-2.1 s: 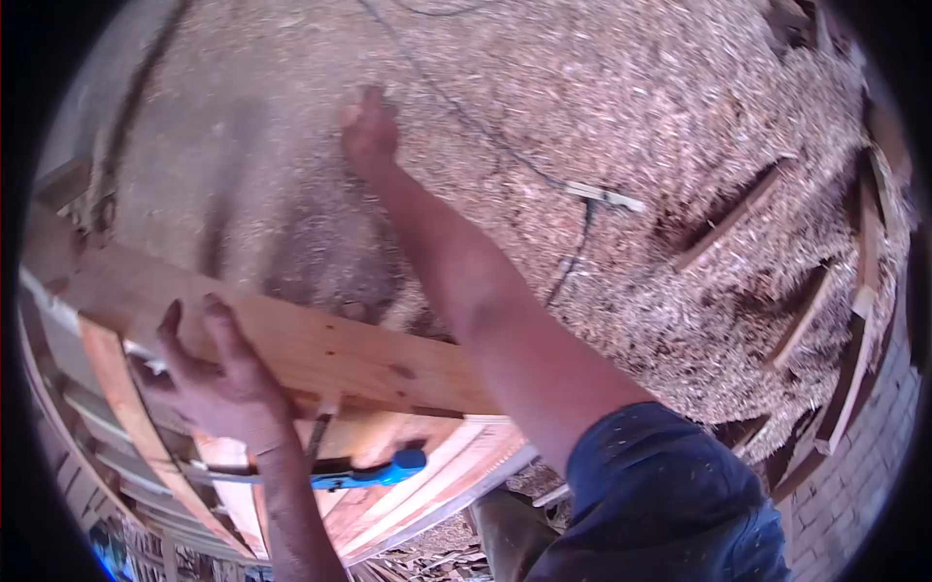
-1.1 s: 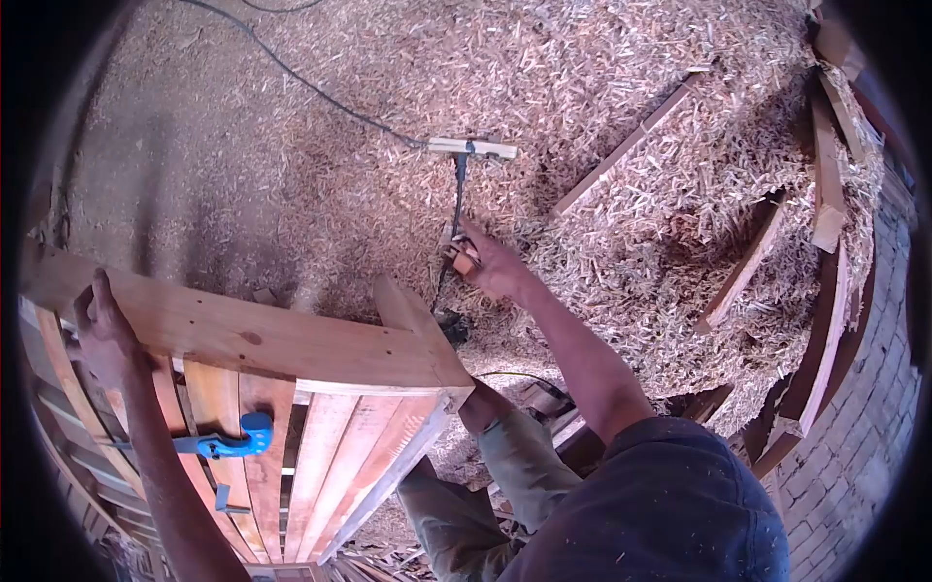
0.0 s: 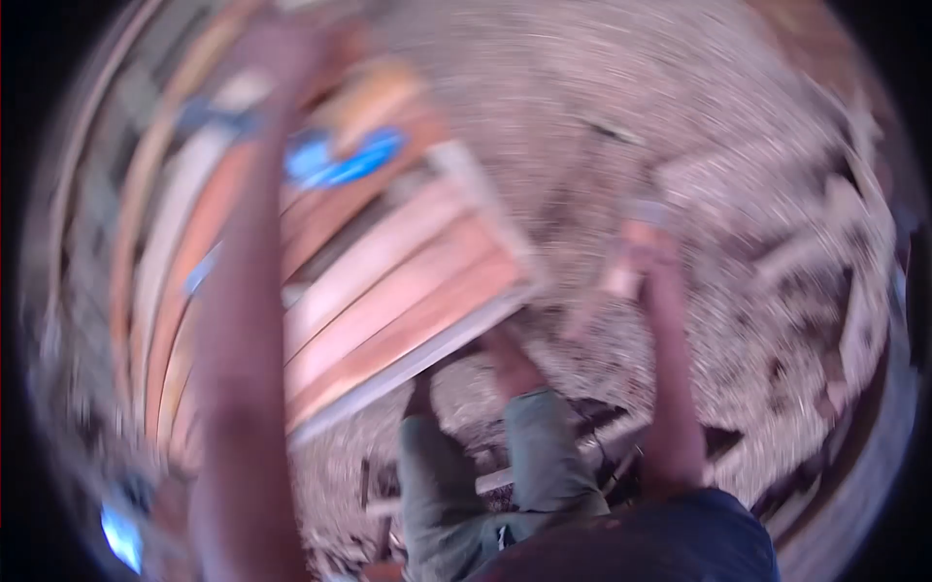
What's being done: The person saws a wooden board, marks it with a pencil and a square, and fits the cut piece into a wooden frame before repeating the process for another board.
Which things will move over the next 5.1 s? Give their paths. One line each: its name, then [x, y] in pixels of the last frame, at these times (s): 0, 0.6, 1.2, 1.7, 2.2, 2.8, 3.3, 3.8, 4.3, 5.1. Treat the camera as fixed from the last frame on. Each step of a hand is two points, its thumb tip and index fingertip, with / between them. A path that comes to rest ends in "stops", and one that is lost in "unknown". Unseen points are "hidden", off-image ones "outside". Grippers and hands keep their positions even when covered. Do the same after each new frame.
bunch of wood offcuts: [619, 274] [273, 513] hidden hidden hidden hidden hidden hidden hidden hidden
reddish wooden board: [313, 233] [313, 233] [313, 233] [313, 233] [245, 313] [248, 339] [254, 334] [285, 289] [281, 276] [291, 282]
left hand: [329, 26]/[311, 6] [403, 536]/[403, 531] [349, 443]/[346, 432] [275, 346]/[227, 326] [243, 329]/[223, 312] [252, 357]/[222, 328] [256, 355]/[225, 329] [274, 339]/[229, 316] [426, 184]/[390, 130] [417, 161]/[398, 135]
right hand: [633, 256]/[637, 241] [260, 521]/[253, 493] [451, 356]/[449, 340] [508, 306]/[505, 291] [361, 188]/[364, 144] [422, 166]/[447, 131] [430, 172]/[460, 136] [427, 183]/[450, 140] [449, 161]/[462, 126] [703, 166]/[683, 107]

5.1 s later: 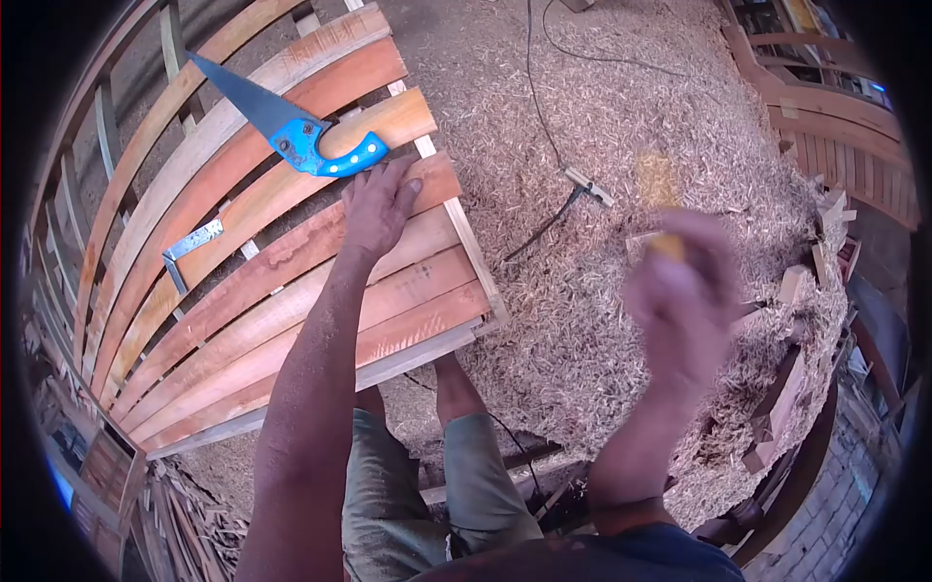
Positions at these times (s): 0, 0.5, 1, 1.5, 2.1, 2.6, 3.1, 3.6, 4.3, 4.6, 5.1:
metal try square: [188, 244] [188, 244] [188, 244] [188, 244] [188, 244] [196, 241] [340, 211] [409, 200] [434, 197] stops
yellow pencil: [666, 242] [463, 194] [446, 194] [446, 194] [407, 183] [380, 139] [379, 130] [496, 194] [521, 215] [531, 238] [486, 205]
reddish wooden board: [277, 269] [281, 265] [280, 264] [282, 263] [249, 281] [267, 272] [267, 272] [267, 272] [281, 263] stops
left hand: [422, 187]/[410, 158] [419, 184]/[411, 159] [418, 186]/[413, 161] [418, 185]/[413, 160] [333, 235]/[320, 207] [186, 269]/[175, 263] [341, 225]/[329, 196] [374, 193]/[366, 162] [399, 181]/[394, 154] [401, 173]/[393, 152] [406, 169]/[397, 145]
right hand: [663, 263]/[662, 220] [444, 188]/[441, 172] [439, 192]/[433, 165] [437, 189]/[432, 166] [385, 191]/[386, 161] [347, 168]/[369, 130] [367, 137]/[384, 104] [485, 198]/[486, 188] [507, 202]/[499, 189] [524, 227]/[512, 216] [480, 208]/[475, 187]

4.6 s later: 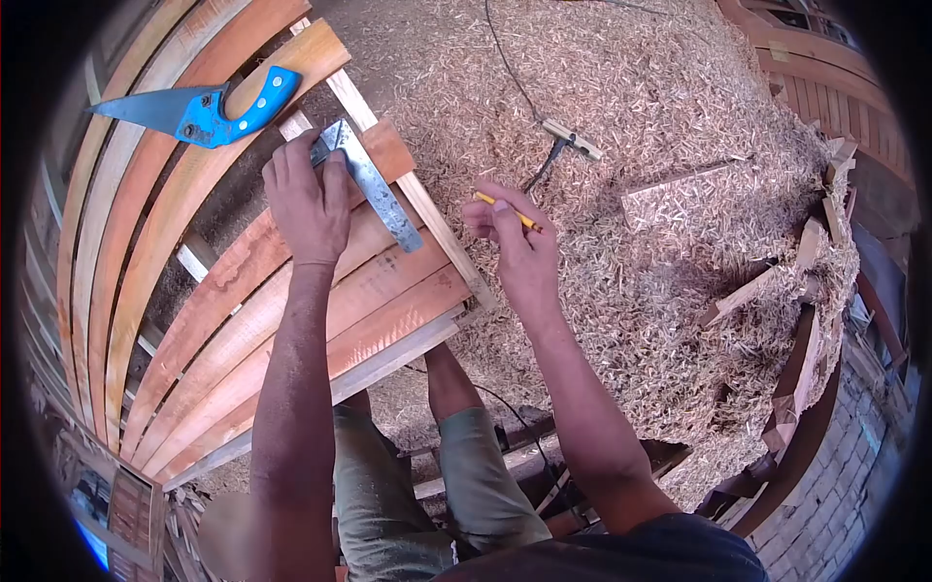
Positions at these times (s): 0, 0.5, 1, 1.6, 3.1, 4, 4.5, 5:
blue-handled hand saw: [192, 113] [192, 113] [192, 113] [192, 113] [118, 127] [473, 158] [456, 125] [532, 213]
metal try square: [370, 179] [369, 173] [364, 172] [355, 182] [240, 322] stops
yellow pencil: [507, 211] [440, 179] [366, 139] hidden hidden hidden hidden hidden
reddish wooden board: [236, 276] [237, 277] [235, 278] [228, 286] [227, 301] [245, 277] [242, 277] [238, 284]
left hand: [334, 156]/[321, 131] [339, 150]/[325, 122] [338, 151]/[324, 125] [333, 151]/[317, 130] [307, 259]/[272, 208] [389, 112]/[354, 144] [394, 114]/[355, 143] [395, 137]/[363, 148]
right hand: [496, 200]/[480, 186] [432, 185]/[424, 157] [393, 172]/[377, 143] unknown

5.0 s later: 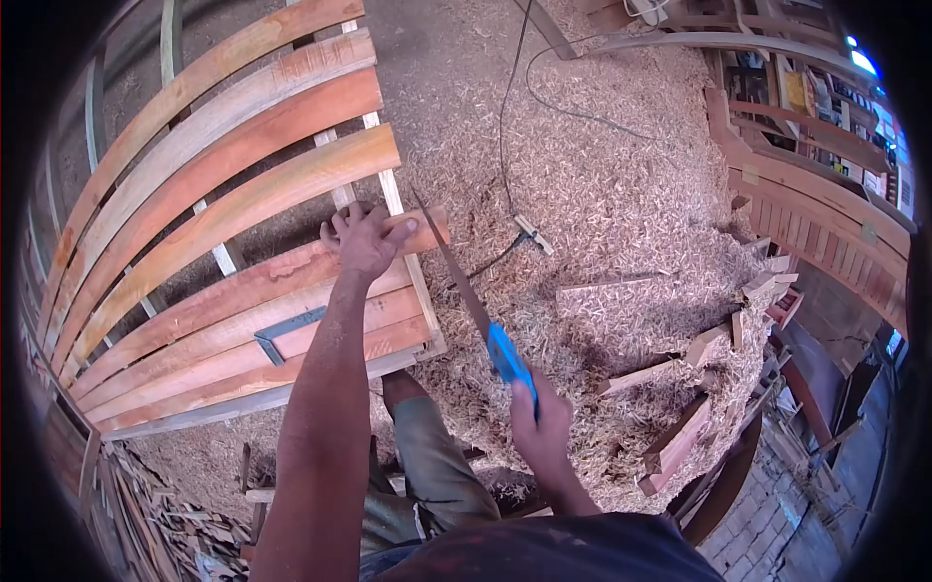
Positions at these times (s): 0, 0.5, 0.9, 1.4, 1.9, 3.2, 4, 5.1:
blue-handled hand saw: [488, 327] [494, 344] [460, 281] [453, 261] [447, 254] [461, 292] [457, 286] [484, 348]
right hand: [515, 380]/[514, 360] [518, 389]/[515, 371] [493, 335]/[491, 327] [479, 308]/[479, 311] [472, 299]/[474, 304] [484, 342]/[486, 331] [481, 336]/[483, 330] [504, 399]/[506, 385]

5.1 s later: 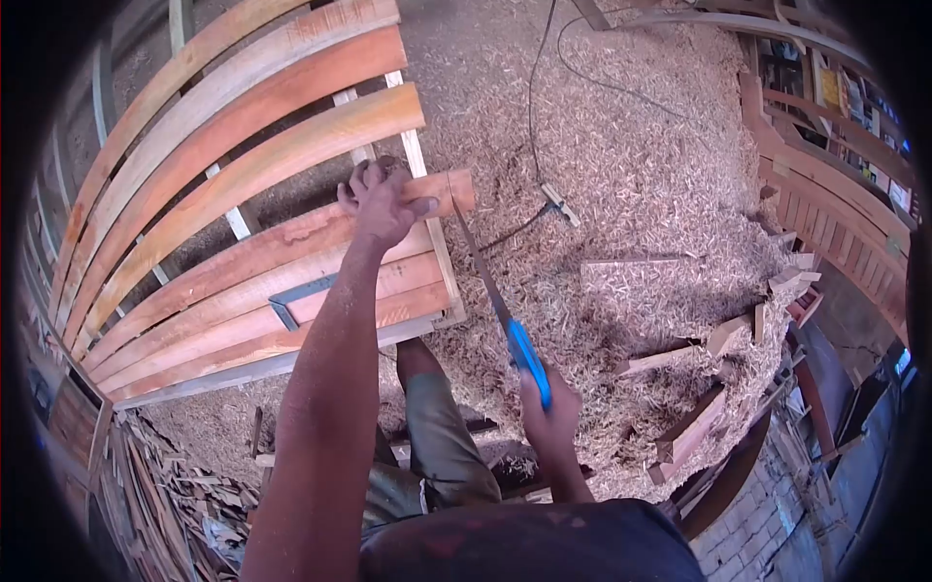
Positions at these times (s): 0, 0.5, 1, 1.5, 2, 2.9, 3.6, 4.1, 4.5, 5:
blue-handled hand saw: [505, 320] [494, 293] [482, 269] [467, 220] [472, 200] [331, 320] stops
reddish wooden board: [262, 250] [262, 251] [260, 251] [257, 244] [263, 229] [243, 260] [241, 279] [231, 271] [230, 274] [286, 251]
left hand: [434, 208]/[407, 182] [434, 208]/[408, 180] [433, 208]/[409, 183] [435, 211]/[410, 186] [439, 208]/[411, 177] [241, 290]/[217, 245] [224, 304]/[210, 260] [223, 296]/[204, 251] [224, 300]/[205, 253] [225, 287]/[207, 255]
right hand: [524, 375]/[526, 360] [513, 348]/[514, 339] [498, 325]/[506, 310] [477, 280]/[482, 267] [474, 255]/[474, 255] [384, 277]/[387, 242] [386, 221]/[434, 188] [387, 225]/[412, 193] [382, 227]/[401, 197] [380, 242]/[392, 212]

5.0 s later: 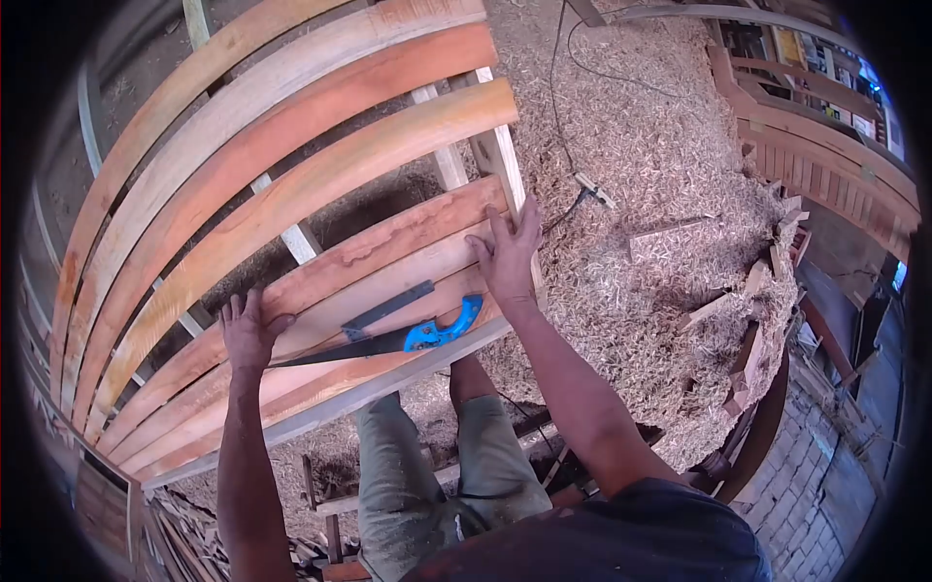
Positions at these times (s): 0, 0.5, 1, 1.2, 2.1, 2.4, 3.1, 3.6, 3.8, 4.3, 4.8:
yellow pencil: hidden hidden hidden hidden hidden hidden [590, 185] [546, 162] [535, 158] [533, 159] [558, 193]
reddish wooden board: [313, 281] [262, 298] stops
yellowish wooden board: [269, 212] [269, 212] [234, 270] [238, 277] [262, 245] stops
left hand: [289, 319]/[259, 285] [267, 290]/[221, 279] [211, 321]/[179, 285] [217, 325]/[183, 292] [494, 143]/[476, 120] [493, 151]/[479, 132] stops
right hand: [475, 240]/[489, 208] [531, 159]/[566, 136] [496, 137]/[517, 114] [499, 145]/[518, 123] [513, 166]/[516, 132] [822, 281]/[827, 230] [584, 202]/[577, 180] [540, 155]/[531, 139] [529, 157]/[525, 137] [529, 160]/[525, 139] [551, 192]/[542, 175]

